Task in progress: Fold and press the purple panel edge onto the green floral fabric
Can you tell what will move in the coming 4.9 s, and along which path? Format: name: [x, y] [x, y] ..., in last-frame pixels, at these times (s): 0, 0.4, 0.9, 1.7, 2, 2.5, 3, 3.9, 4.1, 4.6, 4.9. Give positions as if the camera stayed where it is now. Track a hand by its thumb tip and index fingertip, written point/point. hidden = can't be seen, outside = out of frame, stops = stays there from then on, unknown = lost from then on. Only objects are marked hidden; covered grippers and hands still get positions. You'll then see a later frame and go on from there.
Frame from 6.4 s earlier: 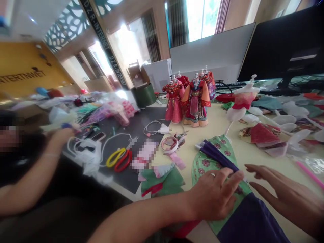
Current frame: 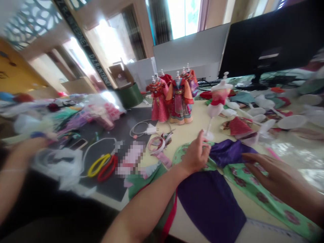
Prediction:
green floral and purple doll garment: [219, 172] [220, 172] [222, 173] [218, 174] [221, 173] [221, 169] [221, 171] [221, 169] [222, 170] [224, 173] [226, 174]
small piece of white tape: hidden hidden hidden [214, 149] [218, 145] [223, 144] [224, 147] [225, 155] [227, 159] [230, 163] [231, 164]
left hand: [208, 147]/[203, 130] [214, 157]/[216, 137] [215, 162]/[220, 142] [216, 175]/[216, 149] [219, 166]/[221, 148] [223, 161]/[224, 145] [222, 165]/[226, 147] [224, 161]/[227, 161] [228, 164]/[229, 166] [231, 165]/[230, 170] [232, 167]/[230, 172]
right hand: [242, 162]/[237, 156] [253, 177]/[247, 179] [254, 189]/[243, 186] [257, 177]/[244, 171] [245, 176]/[233, 174] [241, 154]/[236, 152] [234, 169]/[228, 164] [243, 159]/[239, 159] [244, 161]/[238, 161] [236, 164]/[234, 168] [236, 163]/[235, 168]

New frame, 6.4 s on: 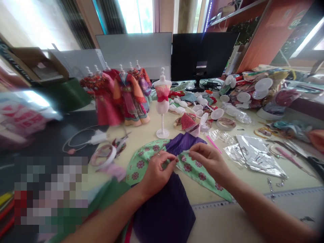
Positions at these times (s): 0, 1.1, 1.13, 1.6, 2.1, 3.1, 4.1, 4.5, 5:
small piece of white tape: [177, 159] [175, 153] [175, 152] [175, 153] [175, 153] [175, 152] [179, 156] stops
left hand: [175, 160]/[178, 162] [170, 162]/[176, 156] [170, 162]/[176, 156] [171, 160]/[176, 157] [171, 160]/[176, 157] [171, 159]/[176, 160] [173, 163]/[180, 160] [175, 166]/[183, 158] [176, 166]/[183, 157]
right hand: [190, 153]/[191, 158] [187, 167]/[181, 167] [188, 168]/[181, 167] [190, 172]/[181, 166] [190, 172]/[180, 166] [190, 173]/[180, 166] [190, 172]/[182, 169] stops

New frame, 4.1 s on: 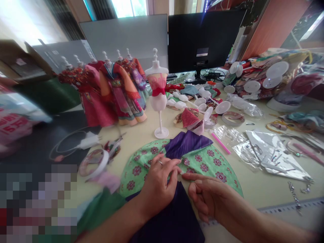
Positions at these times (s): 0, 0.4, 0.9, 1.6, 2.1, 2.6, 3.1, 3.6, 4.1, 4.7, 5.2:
green floral and purple doll garment: [178, 178] [179, 178] [180, 178] [181, 180] [180, 180] [179, 180] [180, 181] [182, 183] [182, 183] stops
small piece of white tape: [181, 160] [182, 162] [183, 160] [183, 159] [181, 156] [177, 154] [180, 163] [187, 174] hidden hidden hidden
left hand: [174, 170]/[183, 165] [177, 173]/[185, 163] [178, 173]/[186, 161] [178, 172]/[186, 160] [176, 170]/[185, 158] [172, 167]/[181, 156] [176, 170]/[181, 168] [179, 177]/[187, 177] [179, 177]/[186, 179] [178, 180]/[185, 183] [175, 179]/[187, 169]
right hand: [195, 182]/[186, 177] [195, 182]/[185, 177] [196, 181]/[185, 176] [192, 182]/[184, 180] [190, 181]/[183, 179] [192, 181]/[184, 180] [200, 171]/[192, 168] [196, 174]/[190, 175] [195, 176]/[194, 183] [194, 179]/[193, 185] [201, 179]/[207, 186]

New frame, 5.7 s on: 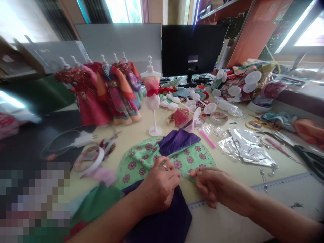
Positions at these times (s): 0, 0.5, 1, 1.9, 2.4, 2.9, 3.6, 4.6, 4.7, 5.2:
left hand: [173, 182]/[175, 190] [174, 181]/[177, 189] [175, 181]/[176, 189] [177, 185]/[179, 189] [177, 185]/[181, 188] [177, 187]/[180, 188] [178, 187]/[181, 187] [175, 185]/[184, 187] [174, 182]/[186, 182] [171, 170]/[177, 166]
right hand: [197, 176]/[193, 176] [194, 172]/[190, 177] [193, 172]/[188, 177] [191, 173]/[188, 179] [194, 176]/[191, 181] [192, 182]/[192, 187] [193, 184]/[190, 185] [196, 158]/[190, 157] [192, 161]/[187, 159] [186, 164]/[181, 165]

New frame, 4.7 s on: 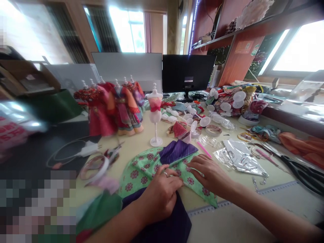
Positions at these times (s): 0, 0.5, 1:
left hand: [174, 189]/[185, 188] [171, 177]/[177, 173] [166, 169]/[170, 160]
right hand: [190, 169]/[186, 168] [185, 172]/[180, 173] [185, 178]/[187, 185]

